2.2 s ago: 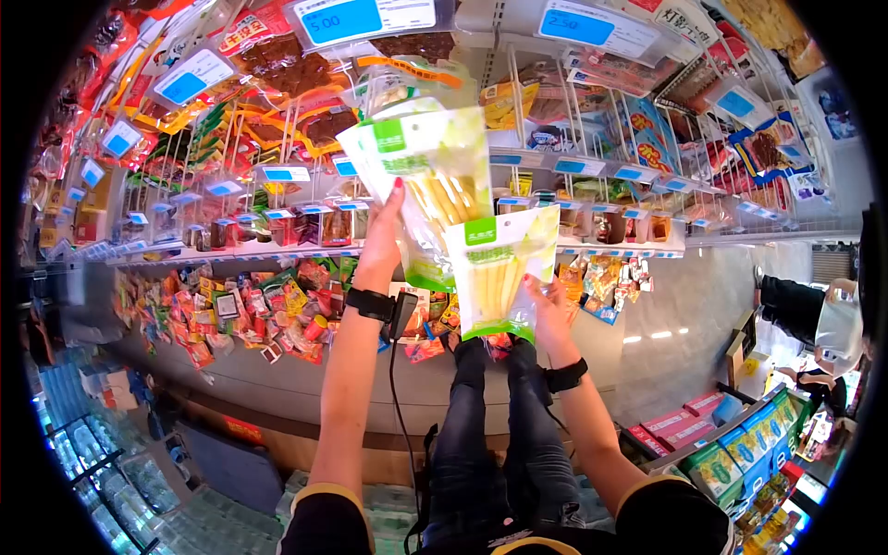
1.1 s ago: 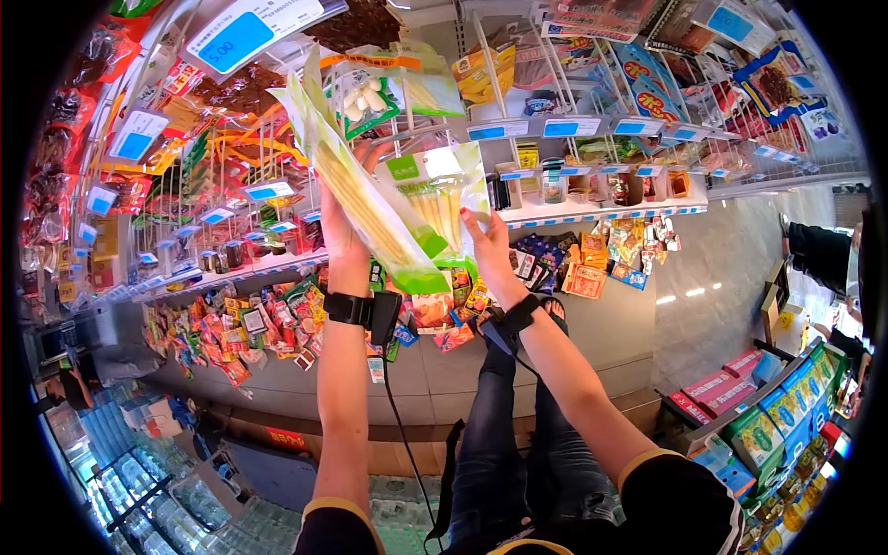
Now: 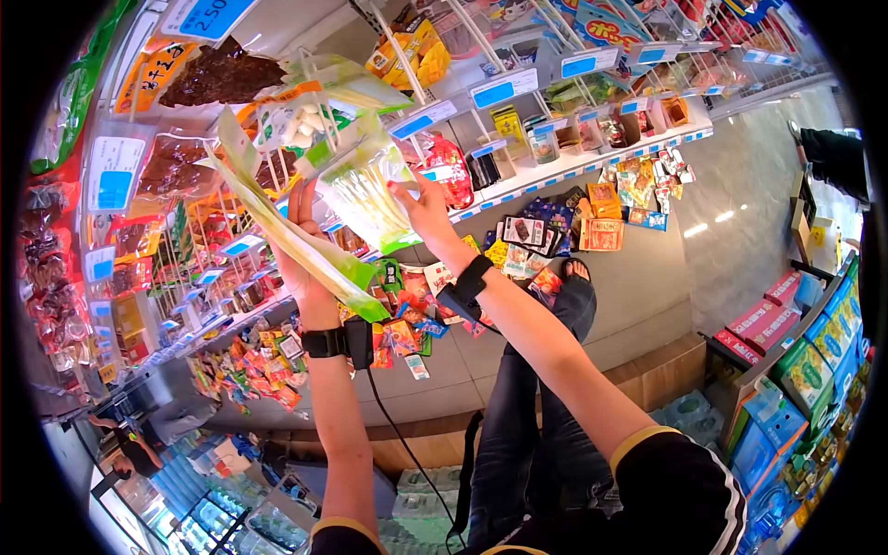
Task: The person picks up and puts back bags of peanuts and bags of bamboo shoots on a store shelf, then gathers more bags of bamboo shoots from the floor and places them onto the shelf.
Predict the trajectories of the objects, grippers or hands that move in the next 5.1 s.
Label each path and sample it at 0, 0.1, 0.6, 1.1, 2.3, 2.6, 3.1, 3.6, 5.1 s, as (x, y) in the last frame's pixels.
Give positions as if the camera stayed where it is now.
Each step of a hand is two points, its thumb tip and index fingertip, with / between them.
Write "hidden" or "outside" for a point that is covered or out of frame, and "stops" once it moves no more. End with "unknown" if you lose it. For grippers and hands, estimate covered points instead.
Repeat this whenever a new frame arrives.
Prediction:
green and white bag of bamboo shoots: (369, 189) (372, 193) (372, 191) (386, 178) (375, 180) (378, 178) (350, 100) stops
green and white bag of bamboo shoots: (294, 229) (294, 229) (295, 228) (298, 231) (315, 229) (316, 232) (343, 230) (349, 225) hidden
left hand: (271, 225)/(279, 190) (265, 226)/(277, 191) (276, 220)/(286, 188) (265, 229)/(276, 192) (275, 224)/(280, 186) (273, 222)/(281, 189) (296, 232)/(316, 210) (302, 230)/(328, 205) (395, 375)/(415, 298)
right hand: (389, 188)/(389, 178) (397, 194)/(397, 186) (399, 183)/(397, 175) (407, 171)/(409, 158) (401, 170)/(399, 158) (400, 167)/(400, 155) (392, 154)/(399, 141) (479, 172)/(480, 176) (499, 318)/(460, 216)

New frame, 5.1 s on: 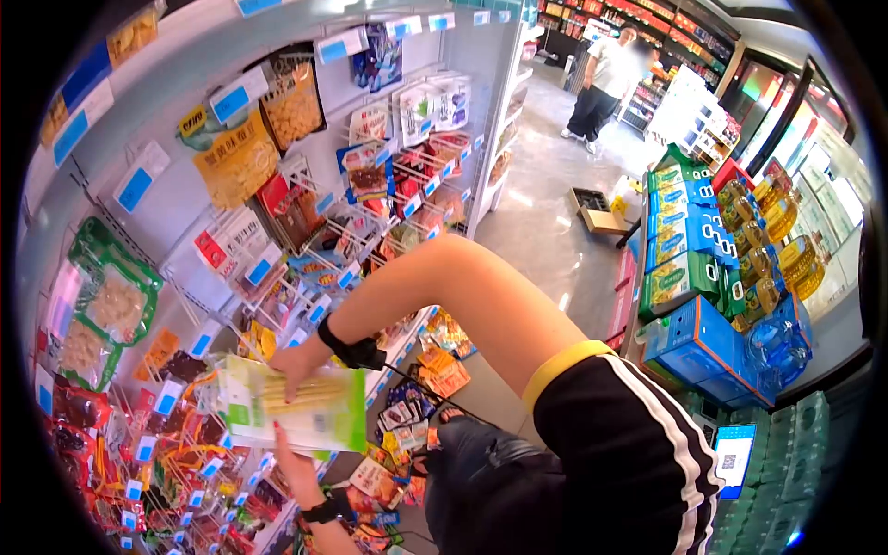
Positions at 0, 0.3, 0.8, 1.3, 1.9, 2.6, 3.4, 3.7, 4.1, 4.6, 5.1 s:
green and white bag of bamboo shoots: (298, 405) (299, 427) (259, 480) (245, 483) (252, 469) (272, 487) (295, 467) (269, 469) (256, 441) (259, 412) (283, 401)
green and white bag of bamboo shoots: hidden hidden hidden hidden hidden (313, 518) (363, 508) (325, 502) (267, 460) (245, 413) (243, 427)
left hand: (276, 431)/(279, 417) (287, 453)/(288, 438) (258, 503)/(259, 494) (253, 498)/(255, 489) (258, 495)/(264, 492) (305, 536)/(305, 527) (354, 532)/(345, 514) (306, 520)/(294, 494) (254, 483)/(251, 463) (234, 436)/(234, 414) (228, 445)/(230, 425)
right hand: (293, 404)/(276, 386) (292, 429)/(280, 428) (261, 477)/(248, 466) (258, 473)/(253, 470) (271, 454)/(270, 451) (277, 468)/(278, 468) (310, 437)/(303, 438) (277, 438)/(275, 439) (267, 416)/(266, 418) (271, 388)/(265, 389) (306, 386)/(301, 383)

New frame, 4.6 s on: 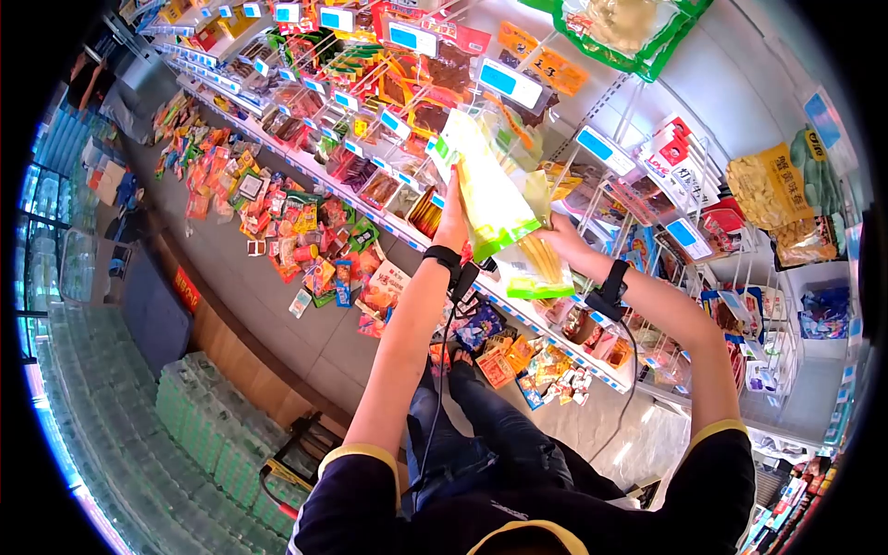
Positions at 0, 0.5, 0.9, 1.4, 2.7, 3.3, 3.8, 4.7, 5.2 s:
green and white bag of bamboo shoots: (530, 253) (520, 257) (493, 243) (492, 214) (506, 177) (512, 152) stops
green and white bag of bamboo shoots: hidden hidden hidden hidden hidden hidden hidden (366, 296) (464, 265)
green and white bag of bamboo shoots: (486, 186) (469, 186) (468, 168) (461, 172) (461, 176) (442, 217) (429, 245) (414, 225) (407, 216)
left hand: (454, 170)/(479, 168) (443, 165)/(466, 164) (447, 149)/(471, 152) (446, 147)/(483, 156) (445, 153)/(477, 156) (420, 192)/(440, 194) (392, 224)/(416, 215) (331, 277)/(348, 261) (388, 188)/(414, 192)
right hand: (531, 232)/(525, 220) (523, 261)/(523, 251) (497, 234)/(491, 235) (492, 214)/(489, 214) (511, 175)/(511, 178) (498, 241)/(495, 243) (486, 169)/(476, 200) (398, 277)/(400, 263) (490, 248)/(488, 249)

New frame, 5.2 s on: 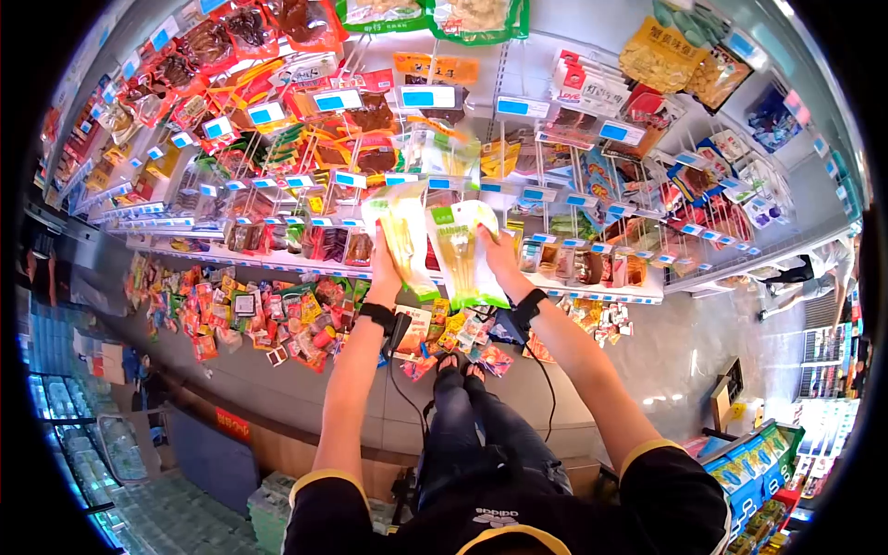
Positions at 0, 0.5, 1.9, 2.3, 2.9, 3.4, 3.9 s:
green and white bag of bamboo shoots: (466, 255) (465, 244) (463, 198) (464, 213) (455, 199) (453, 172) (450, 159)
green and white bag of bamboo shoots: (401, 241) (398, 207) (415, 166) (412, 173) (418, 176) (423, 182) (434, 188)
left hand: (376, 226)/(396, 221) (412, 197)/(433, 193) (419, 159)/(455, 166) (415, 159)/(448, 164) (417, 163)/(449, 167) (422, 176)/(450, 173) (433, 185)/(453, 177)
right hand: (479, 231)/(478, 233) (471, 216)/(470, 221) (474, 180)/(472, 184) (474, 195)/(473, 198) (468, 179)/(466, 180) (471, 157)/(465, 168) (464, 153)/(466, 164)

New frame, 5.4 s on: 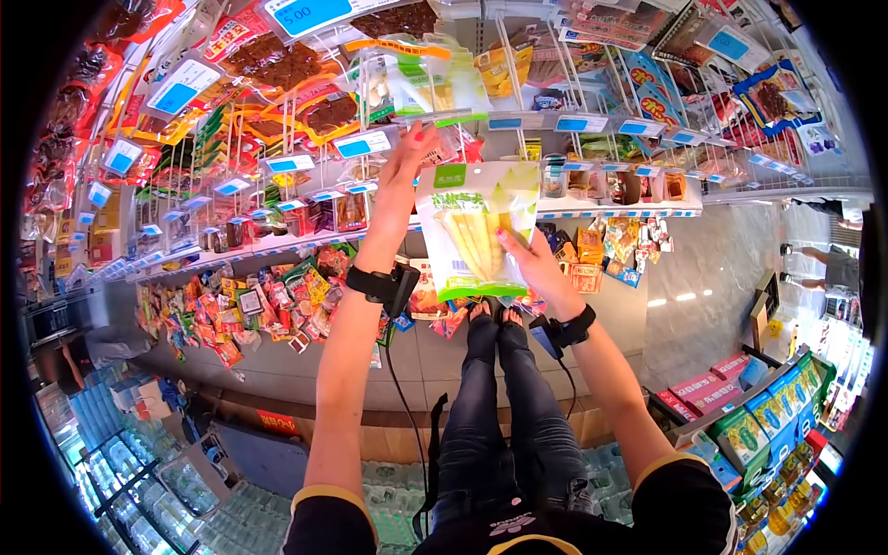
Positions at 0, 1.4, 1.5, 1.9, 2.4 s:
green and white bag of bamboo shoots: (477, 230) (455, 137) (454, 133) (443, 91) (431, 77)
left hand: (417, 144)/(419, 126) (433, 170)/(419, 124) (433, 171)/(419, 125) (432, 172)/(419, 123) (434, 191)/(432, 152)
right hand: (499, 235)/(495, 218) (465, 145)/(461, 137) (463, 138)/(460, 132) (456, 96)/(465, 83) (470, 172)/(470, 169)

